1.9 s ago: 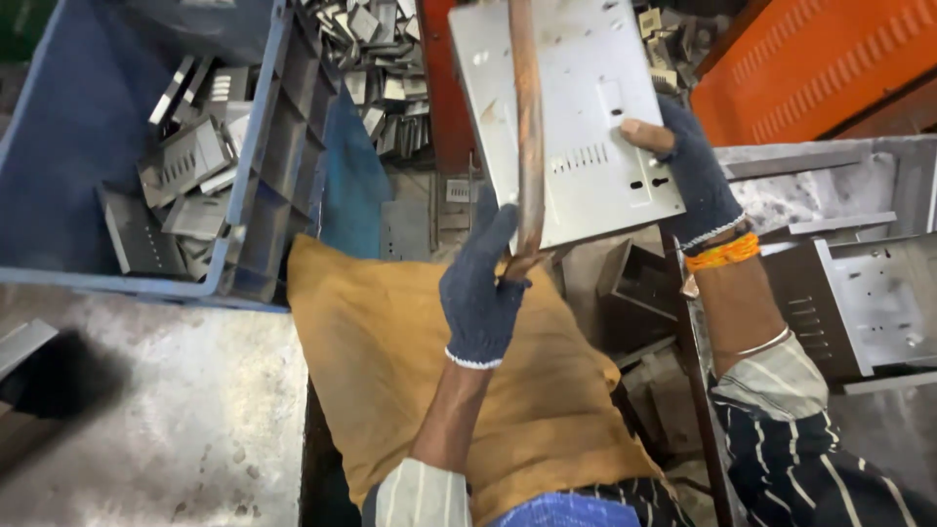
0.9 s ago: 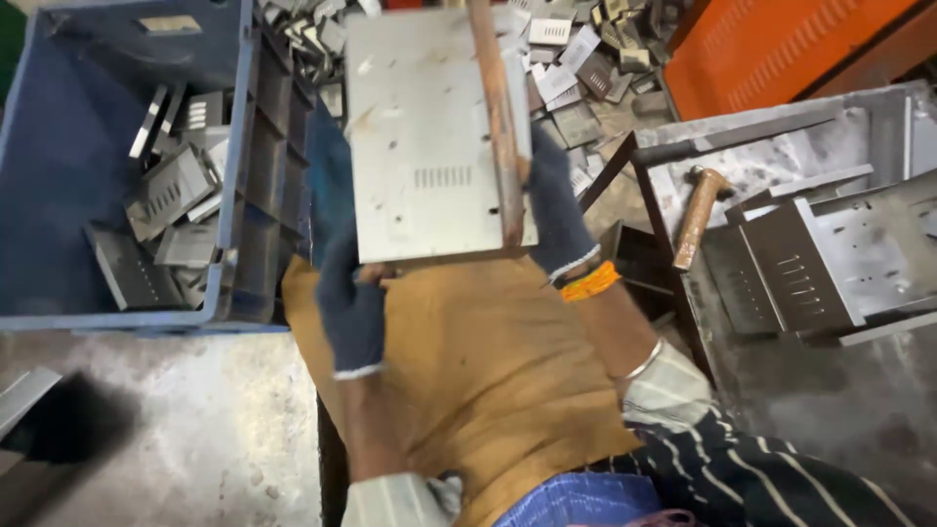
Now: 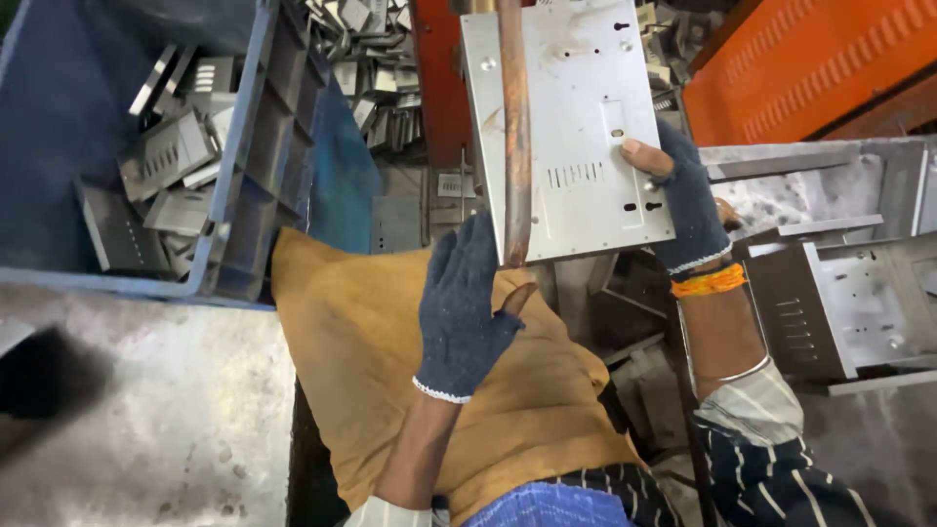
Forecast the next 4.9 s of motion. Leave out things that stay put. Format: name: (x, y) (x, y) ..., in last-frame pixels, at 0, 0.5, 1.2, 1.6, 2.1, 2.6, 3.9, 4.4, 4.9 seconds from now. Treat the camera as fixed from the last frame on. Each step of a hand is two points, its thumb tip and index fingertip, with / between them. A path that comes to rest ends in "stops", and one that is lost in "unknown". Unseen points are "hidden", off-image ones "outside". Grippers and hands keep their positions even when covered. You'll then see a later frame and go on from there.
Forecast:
bent sheet-metal chassis with vents: (568, 132) (508, 212) (557, 196) (572, 214) (590, 146) (579, 127) (593, 188) (590, 186) (592, 222)
left hand: (530, 286)/(490, 218) (445, 231)/(392, 207) (480, 230)/(446, 180) (489, 267)/(443, 242) (510, 264)/(490, 233) (511, 282)/(488, 244) (496, 256)/(468, 169) (492, 248)/(466, 164) (390, 257)/(455, 199)
right hand: (635, 150)/(615, 127) (570, 225)/(606, 185) (534, 145)/(551, 164) (644, 209)/(656, 198) (644, 128)/(630, 118) (628, 104)/(615, 94) (538, 191)/(572, 213) (543, 202)/(557, 204) (536, 227)/(562, 245)

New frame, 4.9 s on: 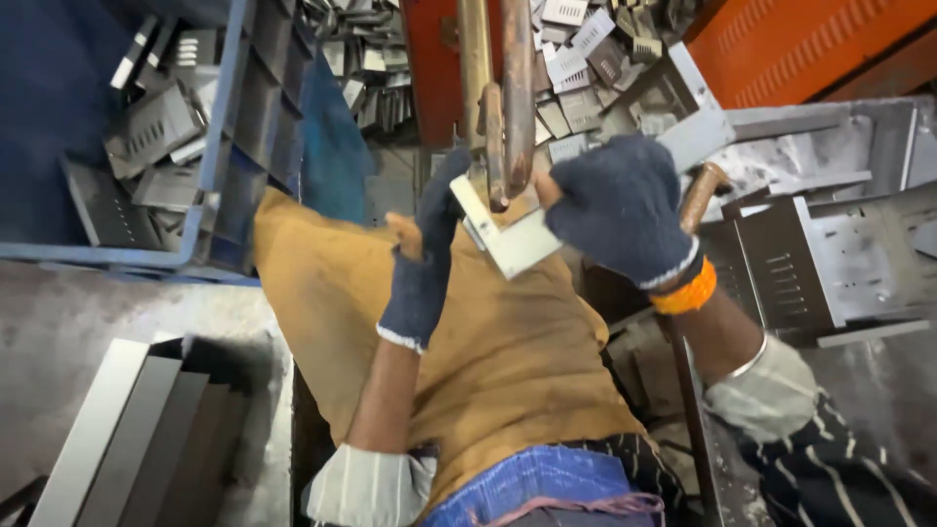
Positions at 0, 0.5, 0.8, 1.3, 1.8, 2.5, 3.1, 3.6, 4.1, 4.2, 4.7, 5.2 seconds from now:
bent sheet-metal chassis with vents: (597, 179) (498, 295) (539, 291) (431, 232) (397, 140) (405, 132) (421, 121) (416, 173) (802, 283) (925, 242) (892, 240) (923, 235)
left hand: (391, 218)/(457, 160) (384, 288)/(409, 285) (442, 265)/(429, 311) (489, 225)/(459, 262) (462, 174)/(448, 166) (476, 185)/(459, 172) (486, 156)/(469, 150) (486, 194)/(455, 201) (831, 381)/(841, 342) (860, 387)/(925, 332) (787, 376)/(797, 313) (592, 266)/(589, 272)
right hand: (540, 184)/(566, 203) (595, 253)/(592, 250) (645, 224)/(568, 225) (562, 272)/(565, 206) (502, 223)/(534, 136) (503, 232)/(530, 152) (565, 158)/(554, 120) (556, 195)/(553, 145) outside outside outside (634, 235)/(637, 224)

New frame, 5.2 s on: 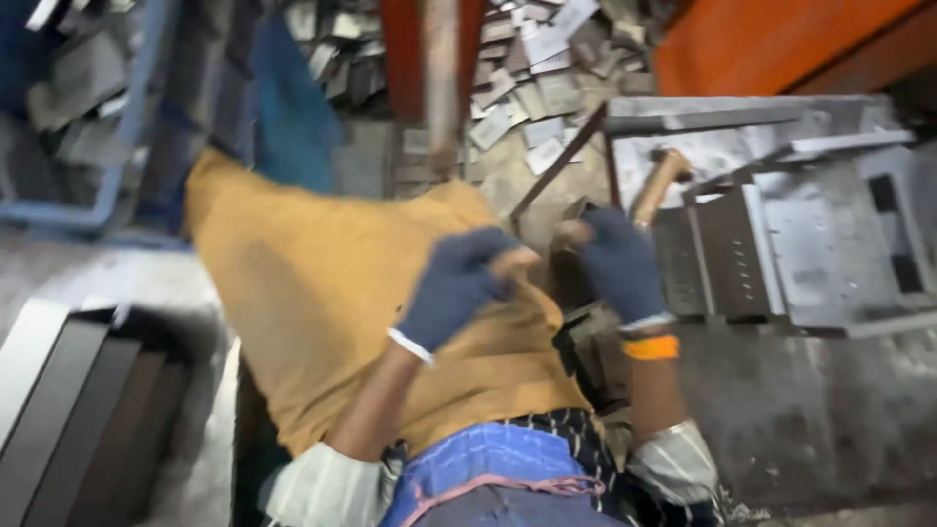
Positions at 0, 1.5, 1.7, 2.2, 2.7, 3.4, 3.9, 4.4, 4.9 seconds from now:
bent sheet-metal chassis with vents: (18, 373) outside outside (251, 178) (310, 202) (241, 64) (574, 103) (488, 138) (488, 142)
small louvered metal end panel: (76, 81) (76, 81) (76, 81) (76, 81) (161, 115) (285, 248) (360, 252) (411, 221) (422, 217)
left hand: (525, 261)/(524, 267) outside outside (109, 128)/(94, 110) (188, 147)/(178, 135) (292, 234)/(317, 231) (368, 241)/(395, 212) (392, 213)/(436, 214) (390, 184)/(431, 183)
right hand: (578, 236)/(582, 224) (258, 320)/(248, 313) (83, 351)/(2, 292) (349, 235)/(369, 185) (377, 257)/(394, 219) (330, 175)/(387, 163) (602, 151)/(606, 126) (504, 216)/(523, 185) (502, 216)/(518, 185)

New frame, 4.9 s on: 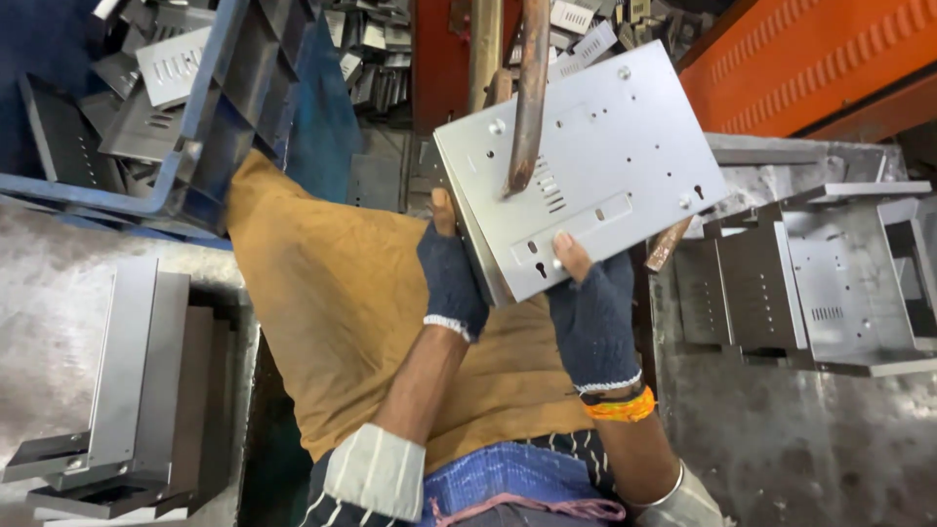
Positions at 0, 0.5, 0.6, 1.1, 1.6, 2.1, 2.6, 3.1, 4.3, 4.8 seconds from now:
bent sheet-metal chassis with vents: (581, 171) (585, 150) (580, 140) (581, 105) (576, 97) (590, 88) (598, 90) (603, 92) (604, 137) (607, 122)
small louvered metal end panel: (468, 234) (477, 202) (475, 191) (461, 131) (461, 115) (465, 104) (469, 116) (474, 119) (553, 252) (552, 241)
left hand: (436, 196)/(474, 195) (513, 259)/(443, 173) (510, 251)/(444, 167) (495, 184)/(440, 116) (494, 172)/(441, 97) (499, 167)/(444, 91) (495, 177)/(445, 91) (502, 178)/(445, 99) (475, 191)/(502, 160) (476, 177)/(497, 155)
right hand: (564, 243)/(578, 208) (576, 225)/(583, 195) (571, 219)/(580, 183) (562, 170)/(569, 139) (560, 164)/(563, 145) (566, 158)/(574, 129) (563, 172)/(587, 143) (572, 167)/(579, 133) (625, 184)/(621, 160) (625, 171)/(630, 144)

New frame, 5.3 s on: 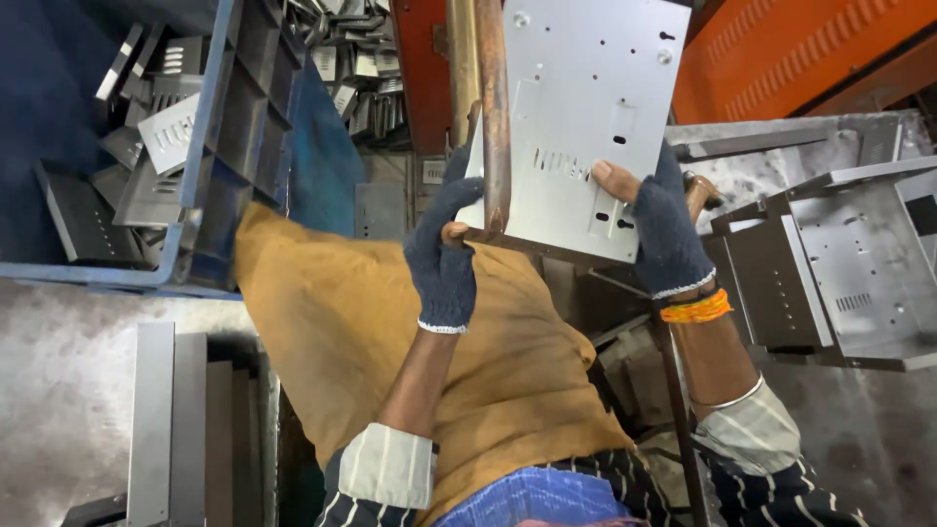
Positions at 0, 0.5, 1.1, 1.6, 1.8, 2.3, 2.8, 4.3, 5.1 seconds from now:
bent sheet-metal chassis with vents: (574, 124) (562, 112) (540, 112) (518, 110) (493, 121) (438, 124) (551, 107) (562, 279) (581, 262)
small louvered metal end panel: (549, 252) (556, 241) hidden hidden hidden hidden hidden (561, 298) (580, 273)
small hammer with brown handle: (698, 198) (698, 198) (698, 198) (698, 198) (698, 198) (698, 198) (698, 198) (694, 206) (761, 221)
left hand: (459, 216)/(472, 188) (512, 237)/(473, 166) (516, 245)/(470, 198) (470, 249)/(438, 200) (441, 257)/(420, 201) (377, 245)/(373, 223) (517, 247)/(455, 188) (556, 272)/(556, 271) (571, 241)/(570, 228)
right hand: (601, 171)/(608, 137) (616, 144)/(601, 129) (592, 132)/(580, 96) (571, 141)/(560, 98) (550, 143)/(542, 94) (490, 151)/(495, 105) (605, 133)/(592, 107) (637, 244)/(688, 213) (689, 253)/(737, 200)

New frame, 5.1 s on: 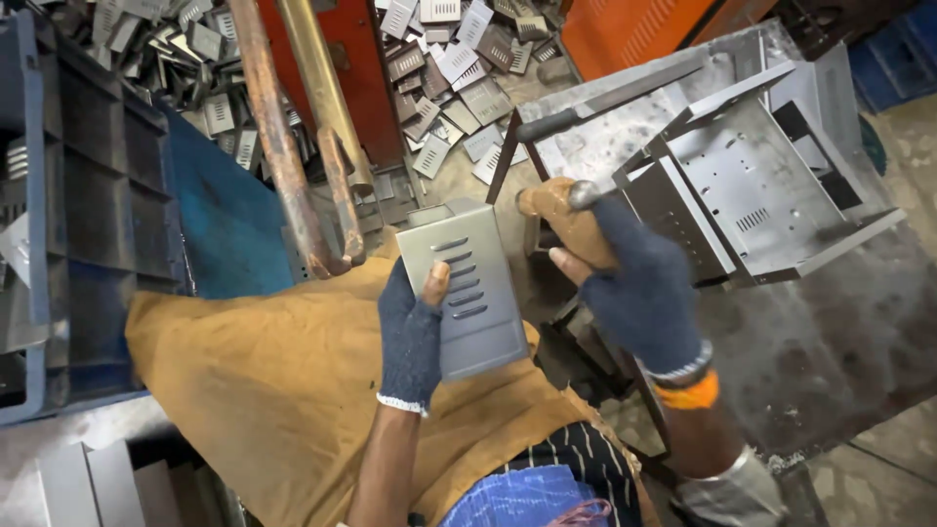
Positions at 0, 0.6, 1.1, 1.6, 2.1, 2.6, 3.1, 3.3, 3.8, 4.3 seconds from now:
bent sheet-metal chassis with vents: (461, 281) (445, 291) (442, 287) (444, 292) (424, 316) (430, 330) (418, 212) (424, 207) stops
small louvered metal end panel: (463, 293) (446, 294) (442, 288) (444, 294) (424, 332) (389, 370) (310, 265) stops
small hammer with brown handle: (571, 227) (585, 248) (545, 249) (548, 185) (564, 170) (546, 233) stops
left hand: (441, 265)/(445, 247) (420, 264)/(428, 248) (416, 258)/(428, 245) (418, 264)/(432, 253) (386, 295)/(418, 302) (377, 344)/(379, 328) (305, 275)/(259, 203) (308, 272)/(272, 192) (322, 274)/(270, 196) (325, 287)/(283, 197)
right hand: (556, 250)/(583, 186) (581, 213)/(576, 186) (525, 242)/(518, 204) (534, 203)/(545, 168) (562, 195)/(562, 164) (424, 278)/(449, 286) (357, 198)/(391, 215) (358, 190)/(392, 213) (357, 194)/(399, 214) (363, 196)/(408, 216)

